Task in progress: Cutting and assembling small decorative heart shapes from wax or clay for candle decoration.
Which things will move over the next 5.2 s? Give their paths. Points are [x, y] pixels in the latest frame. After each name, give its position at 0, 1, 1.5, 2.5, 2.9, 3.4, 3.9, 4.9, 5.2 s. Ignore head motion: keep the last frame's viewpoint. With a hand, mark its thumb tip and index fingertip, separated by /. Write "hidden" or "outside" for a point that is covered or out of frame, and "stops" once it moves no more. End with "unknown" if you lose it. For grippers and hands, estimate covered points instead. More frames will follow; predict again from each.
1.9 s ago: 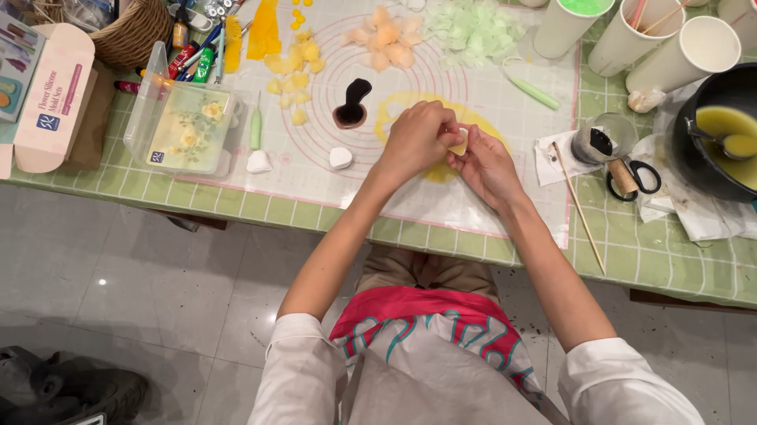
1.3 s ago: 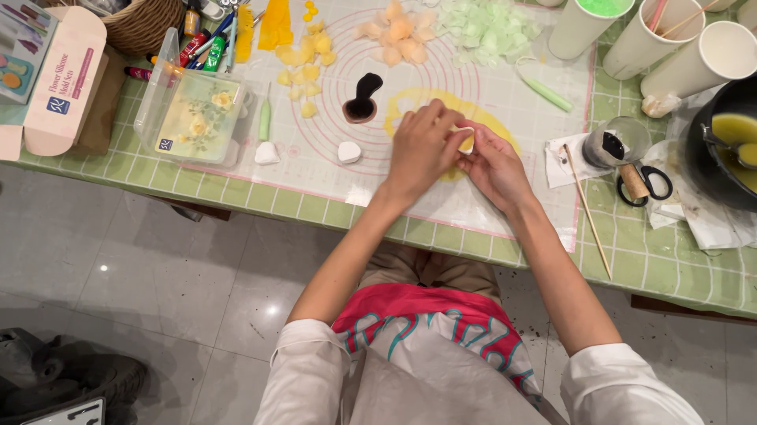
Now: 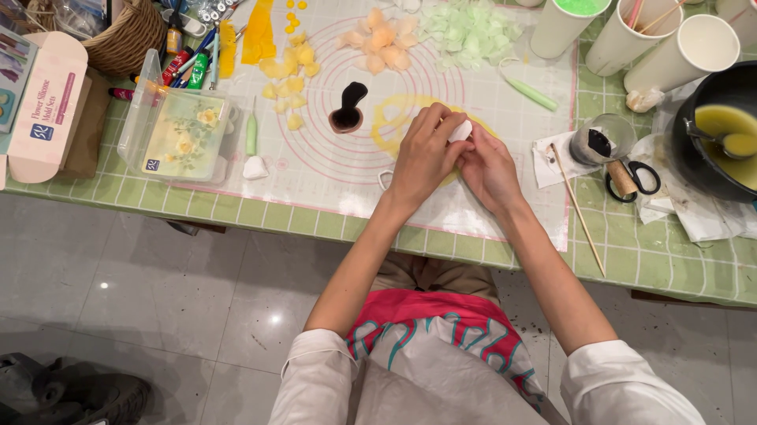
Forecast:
white silicone petal mold base: [464, 136] [474, 133] [454, 132] [463, 139] [472, 140] [473, 143] [474, 147] [487, 147] [502, 140]
white silicone petal mold top: [460, 131] [473, 131] [452, 128] [353, 155] stops
thin yellow wax petal: hidden hidden hidden [459, 139] [444, 126] [443, 134] [448, 134] [326, 124] [293, 122]
left hand: [468, 145]/[462, 117] [472, 133]/[472, 117] [451, 128]/[452, 101] [450, 140]/[445, 123] [440, 124]/[437, 123] [437, 129]/[430, 138] [441, 126]/[437, 129] [301, 124]/[286, 103] [389, 191]/[392, 166]
right hand: [478, 128]/[456, 115] [481, 131]/[464, 124] [484, 123]/[447, 112] [467, 136]/[453, 128] [490, 131]/[470, 119] [445, 147]/[446, 140] [451, 139]/[456, 132] [467, 133]/[466, 125] [511, 119]/[505, 114]

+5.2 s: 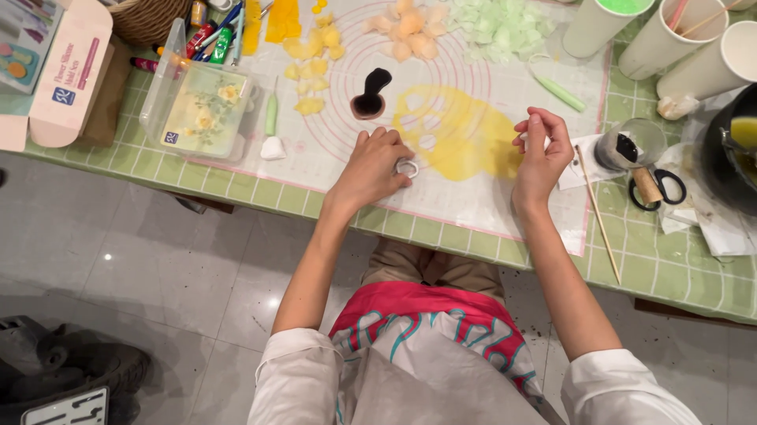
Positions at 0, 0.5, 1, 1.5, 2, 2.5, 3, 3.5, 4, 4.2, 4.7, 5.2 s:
white petal-shaped outline cutter: [407, 169] [450, 128] [459, 105] [463, 108] [467, 103] [461, 104] [462, 105] [462, 105] [463, 100] [463, 99] [463, 103] [459, 104]
left hand: [405, 183]/[410, 158] [449, 142]/[452, 120] [460, 118]/[460, 98] [465, 121]/[463, 103] [467, 117]/[461, 98] [460, 117]/[461, 99] [462, 117]/[463, 97] [462, 115]/[463, 95] [467, 111]/[463, 91] [467, 99]/[465, 77] [456, 114]/[457, 94] [453, 116]/[462, 96]
right hand: [535, 117]/[529, 112] [489, 132]/[489, 118] [484, 130]/[474, 106] [475, 114]/[474, 121] [480, 111]/[479, 121] [470, 125]/[483, 99] [465, 133]/[481, 110] [467, 133]/[480, 110] stops

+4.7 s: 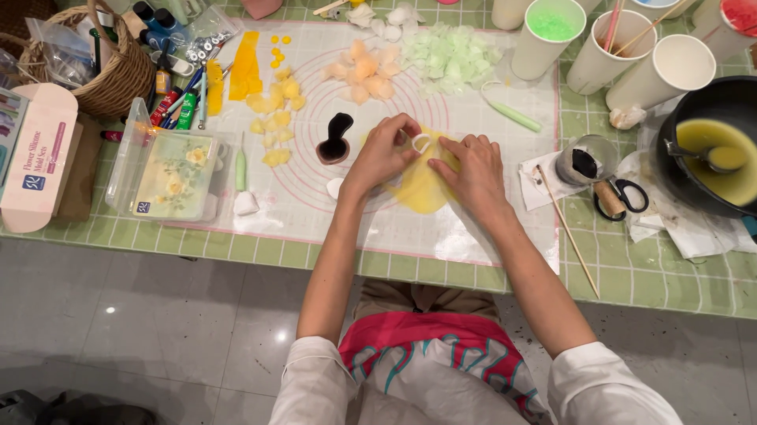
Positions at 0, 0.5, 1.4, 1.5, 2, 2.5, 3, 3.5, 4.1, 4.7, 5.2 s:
white petal-shaped outline cutter: [421, 143] [417, 145] [418, 143] [419, 144] [419, 146] [418, 146] [406, 123] [421, 145] [414, 163] [416, 167] [390, 217]
thin yellow wax petal: hidden hidden hidden hidden hidden hidden hidden [422, 146] [414, 163] [423, 165] [433, 160]
left hand: [417, 153]/[415, 135] [415, 155]/[420, 136] [411, 149]/[423, 120] [413, 149]/[423, 121] [420, 154]/[429, 129] [418, 161]/[431, 133] [412, 131]/[413, 119] [421, 144]/[423, 133] [418, 157]/[419, 148] [415, 162]/[417, 153] [384, 215]/[400, 202]
right hand: [432, 164]/[442, 141] [431, 165]/[441, 142] [425, 163]/[432, 141] [425, 159]/[430, 142] [425, 155]/[432, 147] [419, 164]/[428, 148] [416, 166]/[425, 146] [426, 157]/[425, 135] [420, 174]/[420, 150] [432, 170]/[425, 174] [442, 155]/[433, 157]

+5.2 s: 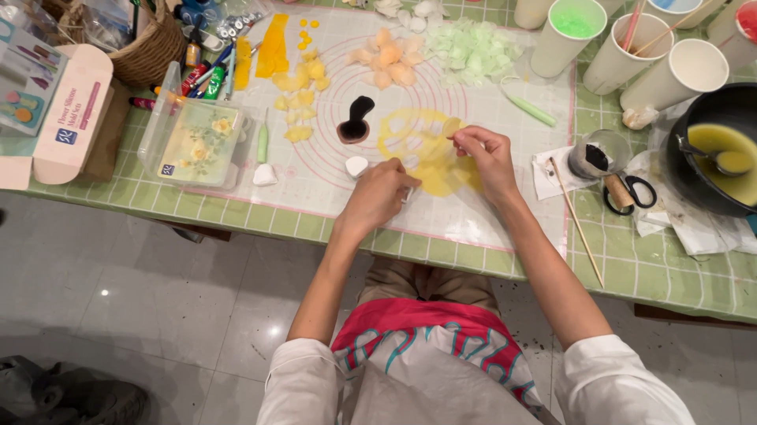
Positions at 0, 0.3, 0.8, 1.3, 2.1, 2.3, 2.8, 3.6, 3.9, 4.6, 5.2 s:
white silicone petal mold top: [356, 165] [356, 165] [356, 165] [356, 165] [356, 165] [356, 165] [386, 166] [443, 168] [438, 164] [435, 139] [446, 141]
thin yellow wax petal: [451, 142] [436, 142] [431, 125] [440, 148] [441, 147] [438, 148] [444, 142] [445, 138] [444, 139] hidden hidden
left hand: [399, 191]/[416, 180] [429, 144]/[430, 130] [424, 124]/[425, 122] [439, 140]/[437, 136] [438, 138]/[433, 135] [439, 136]/[432, 131] [371, 181]/[373, 154] [444, 183]/[451, 153] [439, 180]/[441, 155] [445, 156]/[439, 125] [456, 164]/[453, 122]
right hand: [459, 137]/[451, 139] [444, 149]/[438, 151] [463, 135]/[443, 119] [457, 130]/[436, 132] [454, 135]/[433, 132] [448, 137]/[431, 131] [456, 132]/[437, 127] [459, 130]/[439, 126] [460, 131]/[437, 126] [458, 134]/[439, 128] [454, 136]/[436, 130]

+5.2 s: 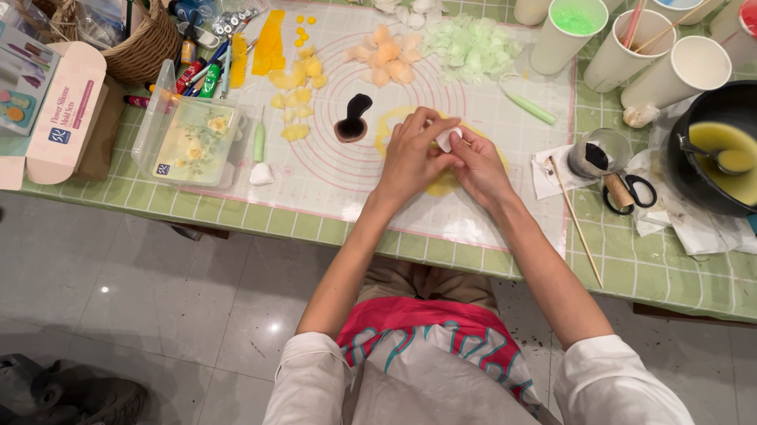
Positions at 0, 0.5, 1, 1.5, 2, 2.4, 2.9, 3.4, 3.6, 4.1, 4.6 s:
white silicone petal mold base: [451, 141] [463, 132] [464, 134] [465, 128] [458, 131] [452, 135] [452, 144] [469, 148] [462, 155] [471, 147] hidden
white silicone petal mold top: [448, 138] [461, 129] [462, 132] [463, 126] [451, 134] [394, 154] [366, 168] stops
thin yellow wax petal: hidden hidden hidden hidden hidden [449, 137] [447, 144] [427, 123] [433, 134] [440, 128] [440, 132]
left hand: [457, 162]/[455, 119] [457, 134]/[463, 116] [456, 132]/[467, 120] [458, 124]/[466, 110] [449, 125]/[452, 115] [397, 141]/[390, 139] [449, 147]/[444, 130] [422, 120]/[419, 122] [430, 127]/[426, 129] [435, 127]/[429, 130] [437, 129]/[429, 133]
right hand: [456, 133]/[437, 127] [469, 133]/[456, 121] [464, 135]/[461, 121] [469, 128]/[456, 114] [468, 131]/[452, 117] [469, 132]/[444, 124] [462, 136]/[445, 133] [444, 146]/[455, 140] [437, 150]/[439, 140] [446, 138]/[454, 122] [446, 140]/[449, 133]

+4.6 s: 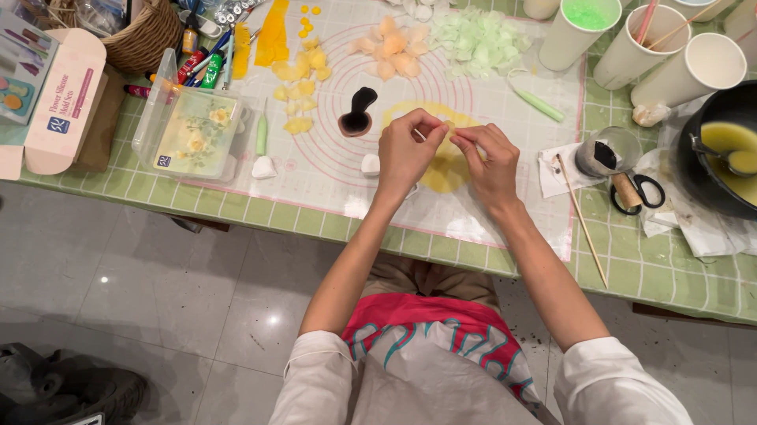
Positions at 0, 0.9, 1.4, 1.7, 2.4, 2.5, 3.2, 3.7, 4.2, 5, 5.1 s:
white petal-shaped outline cutter: [410, 187] [410, 187] [410, 188] [422, 172] [444, 145] [445, 147] stops
thin yellow wax petal: [450, 130] [307, 103] [313, 126] stops
left hand: [446, 126]/[438, 130] [308, 97]/[298, 83] [405, 197]/[411, 172] [419, 194]/[419, 171] [444, 159]/[443, 138] [445, 161]/[444, 138] [433, 164]/[447, 145] [449, 160]/[446, 145] [448, 155]/[441, 146] [445, 164]/[452, 144] [446, 162]/[452, 143]
right hand: [455, 137]/[458, 130] [494, 117]/[483, 115] [525, 110]/[510, 109] [542, 108]/[527, 107] [456, 154]/[457, 136] [454, 157]/[455, 138] [454, 158]/[458, 147] [454, 159]/[458, 147] [450, 158]/[455, 149] [455, 178]/[466, 147] [454, 178]/[465, 146]

